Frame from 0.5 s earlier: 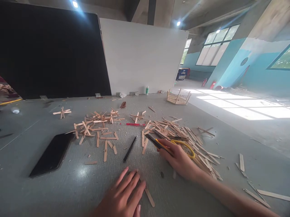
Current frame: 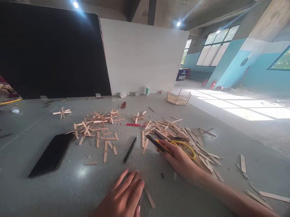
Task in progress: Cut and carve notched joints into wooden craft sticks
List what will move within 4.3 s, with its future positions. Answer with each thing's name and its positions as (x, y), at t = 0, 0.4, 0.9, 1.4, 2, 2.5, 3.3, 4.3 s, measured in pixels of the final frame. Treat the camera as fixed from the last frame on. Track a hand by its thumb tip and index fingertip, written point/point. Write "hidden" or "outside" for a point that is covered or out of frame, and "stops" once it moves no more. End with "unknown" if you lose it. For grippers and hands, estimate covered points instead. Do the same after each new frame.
yellow and black utility knife: (159, 145) (160, 145) (177, 154) (178, 161) (173, 170) (176, 169) (177, 173) (177, 177)
marked wooden craft stick: (149, 196) (149, 197) (146, 190) (145, 179) (143, 173) (143, 173) (144, 173) (145, 175)
left hand: (131, 198)/(144, 183) (134, 197)/(144, 184) (131, 197)/(145, 186) (139, 202)/(149, 187) (139, 210)/(152, 183) (139, 210)/(151, 184) outside/(158, 185) outside/(153, 179)
right hand: (164, 153)/(155, 143) (163, 151)/(157, 140) (172, 146)/(162, 136) (160, 155)/(154, 152) (148, 169)/(149, 172) (151, 163)/(151, 169) (148, 171)/(153, 177) (147, 167)/(157, 177)

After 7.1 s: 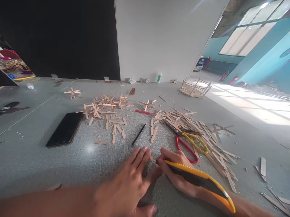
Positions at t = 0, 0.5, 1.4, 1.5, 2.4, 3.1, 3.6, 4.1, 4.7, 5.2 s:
yellow and black utility knife: (197, 179) (192, 168) (188, 166) (187, 167) (190, 163) (185, 161) (187, 167) (191, 168) (188, 162) (188, 166)
left hand: (156, 212)/(162, 164) (155, 211)/(163, 163) (153, 212)/(160, 165) (152, 210)/(159, 163) (150, 209)/(163, 165) (149, 206)/(161, 164) (150, 208)/(159, 166) (151, 208)/(159, 166) (148, 207)/(162, 165) (150, 206)/(159, 165)
right hand: (157, 159)/(167, 169) (157, 155)/(162, 164) (154, 154)/(159, 161) (153, 154)/(160, 162) (157, 154)/(164, 163) (154, 153)/(161, 161) (153, 152)/(165, 163) (157, 156)/(169, 167) (154, 152)/(160, 161) (153, 151)/(161, 162)

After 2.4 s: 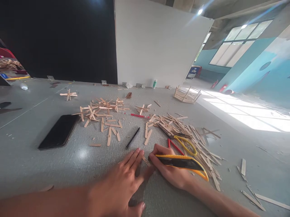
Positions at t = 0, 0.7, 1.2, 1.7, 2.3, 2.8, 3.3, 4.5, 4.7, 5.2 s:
yellow and black utility knife: (179, 163) (175, 162) (176, 167) (180, 167) (177, 163) (177, 166) (179, 166) (180, 159) (182, 159) (174, 187)
left hand: (142, 209)/(155, 166) (141, 206)/(153, 165) (142, 208)/(151, 167) (142, 208)/(151, 167) (139, 208)/(154, 166) (141, 206)/(151, 166) (143, 205)/(151, 167) (134, 183)/(149, 163) (134, 174)/(143, 167) (136, 164)/(135, 170)
right hand: (149, 155)/(156, 164) (146, 154)/(153, 162) (146, 154)/(156, 164) (149, 157)/(160, 167) (147, 154)/(152, 162) (145, 153)/(154, 163) (149, 155)/(160, 164) (151, 152)/(157, 162) (154, 148)/(153, 155) (153, 169)/(148, 171)

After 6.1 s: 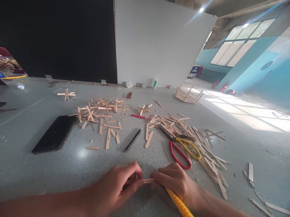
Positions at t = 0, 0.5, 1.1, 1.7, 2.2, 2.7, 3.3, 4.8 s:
yellow and black utility knife: (178, 202) (177, 200) (177, 199) (176, 199) (176, 206) (176, 204) (177, 200) (195, 186)
marked wooden craft stick: (145, 181) (145, 179) (146, 177) (147, 177) (148, 189) (147, 185) (148, 178) (147, 164)
left hand: (143, 182)/(138, 186) (141, 176)/(136, 186) (138, 176)/(138, 184) (138, 181)/(139, 186) (133, 187)/(145, 192) unknown
right hand: (153, 182)/(154, 188) (160, 188)/(160, 192) (158, 184)/(163, 193) (156, 180)/(162, 192) (160, 194)/(163, 200) (158, 190)/(163, 199) (157, 184)/(165, 194) (158, 164)/(164, 178)

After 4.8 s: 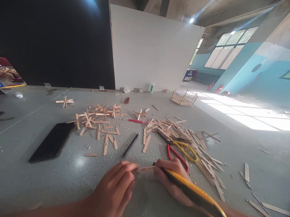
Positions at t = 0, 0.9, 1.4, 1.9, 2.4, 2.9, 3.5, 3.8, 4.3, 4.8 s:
yellow and black utility knife: (190, 189) (191, 182) (193, 185) (191, 185) (188, 191) (185, 181) (184, 170) (180, 173) (176, 165) (174, 167)
marked wooden craft stick: (144, 169) (145, 169) (143, 166) (145, 157) (143, 164) (142, 170) (142, 167) (146, 171) stops
left hand: (130, 180)/(140, 182) (126, 179)/(142, 180) (124, 175)/(140, 170) (124, 174)/(140, 157) (128, 178)/(142, 165) (124, 179)/(137, 181) (129, 184)/(149, 175) (128, 186)/(150, 177) (130, 186)/(152, 176) (131, 186)/(153, 175)
right hand: (155, 168)/(162, 182) (153, 165)/(158, 176) (153, 164)/(158, 176) (153, 165)/(159, 177) (150, 171)/(156, 181) (156, 159)/(151, 165) (156, 156)/(160, 162) (152, 159)/(154, 164) (150, 160)/(153, 165) (149, 160)/(153, 166)

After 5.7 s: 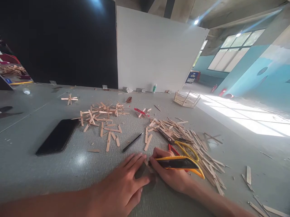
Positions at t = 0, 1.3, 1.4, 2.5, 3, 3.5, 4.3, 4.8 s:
yellow and black utility knife: (178, 163) (180, 174) (180, 175) (186, 184) (181, 171) (179, 171) (182, 177) (185, 177)
left hand: (135, 187)/(153, 181) (137, 190)/(149, 181) (139, 190)/(150, 179) (136, 190)/(157, 173) (136, 192)/(158, 173) (136, 195)/(157, 175) (144, 199)/(151, 183) (142, 199)/(153, 183)
right hand: (150, 157)/(158, 166) (149, 159)/(160, 169) (149, 159)/(160, 169) (153, 163)/(163, 174) (150, 158)/(158, 169) (149, 159)/(157, 169) (149, 160)/(161, 170) (151, 162)/(163, 172)

